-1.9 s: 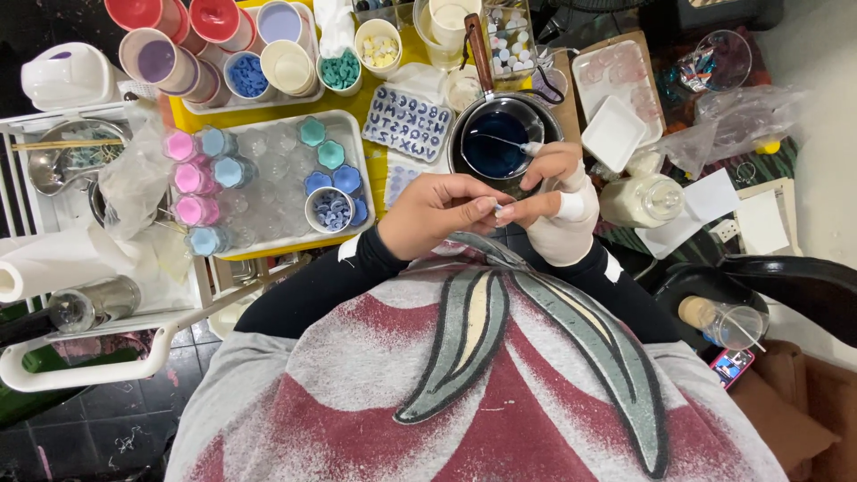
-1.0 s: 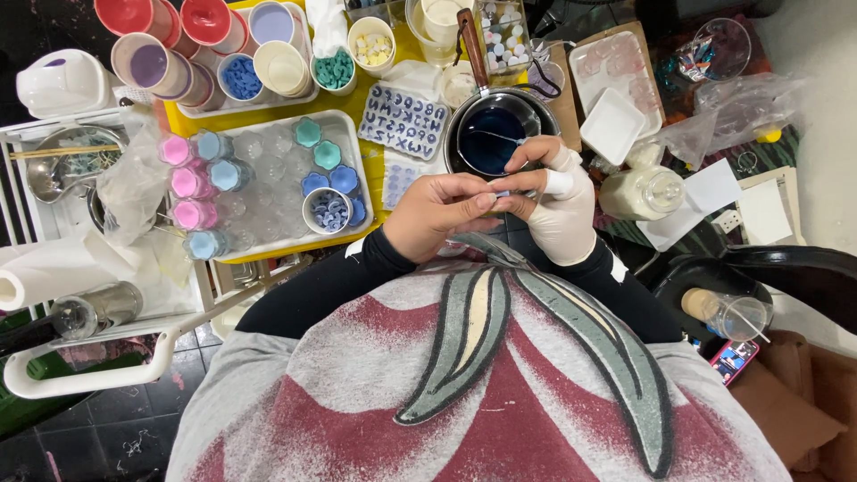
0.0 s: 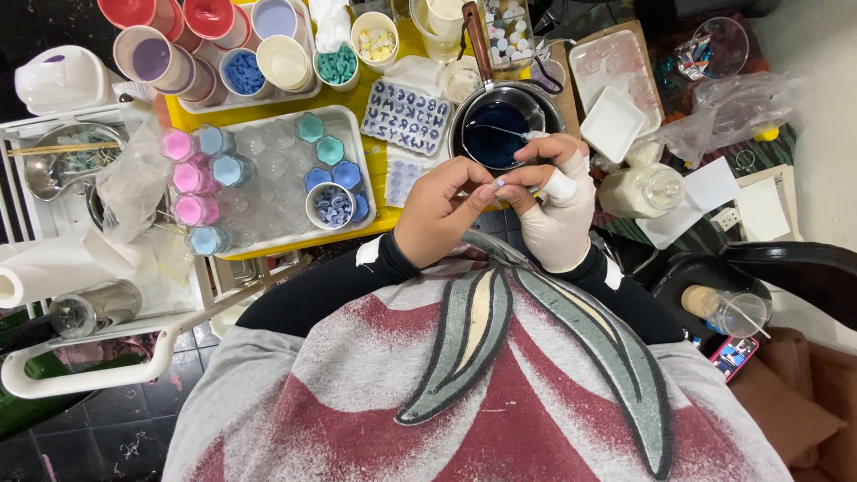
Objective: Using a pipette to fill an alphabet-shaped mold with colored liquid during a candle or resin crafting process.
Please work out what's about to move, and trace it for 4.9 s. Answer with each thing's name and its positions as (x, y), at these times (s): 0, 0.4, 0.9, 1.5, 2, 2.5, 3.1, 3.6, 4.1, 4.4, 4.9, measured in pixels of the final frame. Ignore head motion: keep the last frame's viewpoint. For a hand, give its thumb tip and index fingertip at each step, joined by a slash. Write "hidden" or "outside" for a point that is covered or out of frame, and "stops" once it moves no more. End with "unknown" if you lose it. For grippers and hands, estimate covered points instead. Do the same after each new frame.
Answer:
small pale blue wax piece: (498, 183) (502, 188) (496, 192) (428, 188) (413, 193) (438, 184) hidden hidden hidden (468, 187) (469, 195)
left hand: (491, 189)/(490, 189) (492, 191)/(495, 193) (496, 205)/(497, 203) (434, 195)/(442, 204) (418, 197)/(429, 204) (441, 190)/(452, 197) (470, 184)/(479, 198) (454, 186)/(464, 197) (469, 197)/(475, 193) (474, 199)/(472, 187) (451, 195)/(472, 203)
right hand: (493, 193)/(505, 183) (500, 194)/(514, 184) (503, 199)/(512, 195) (515, 138)/(523, 133) (500, 147)/(510, 141) (506, 132)/(516, 128) (515, 144)/(533, 136) (501, 131)/(504, 122) (469, 217)/(460, 185) (470, 200)/(473, 182) (469, 204)/(466, 188)

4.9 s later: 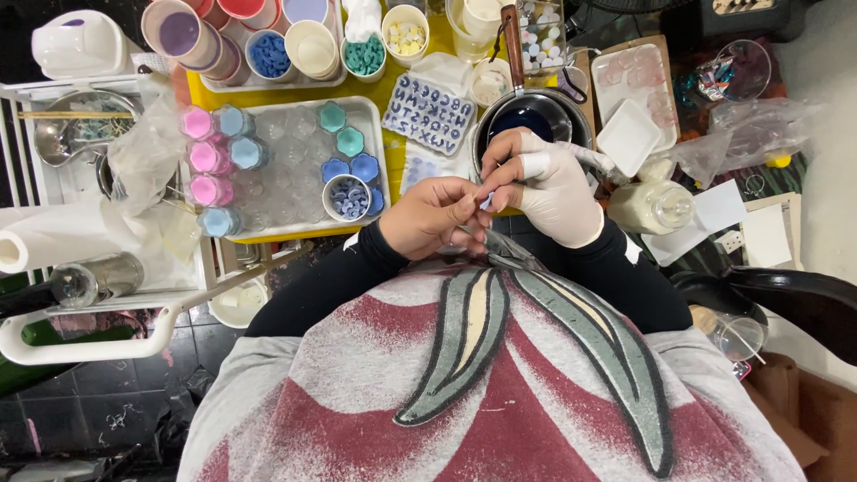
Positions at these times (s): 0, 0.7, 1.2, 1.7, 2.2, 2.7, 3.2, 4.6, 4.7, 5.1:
left hand: (467, 199)/(487, 208) (475, 221)/(485, 223) (455, 219)/(460, 220) (308, 199)/(308, 195) (357, 198)/(349, 194) (438, 182)/(421, 159) (434, 187)/(417, 130) (403, 144)/(354, 89) (407, 147)/(355, 90) (435, 169)/(409, 91)
right hand: (486, 210)/(485, 194) (484, 224)/(479, 207) (473, 209)/(472, 187) (350, 194)/(351, 183) (364, 169)/(365, 158) (502, 196)/(506, 193) (501, 191)/(502, 195) (466, 179)/(481, 137) (468, 179)/(485, 137) (486, 199)/(510, 158)

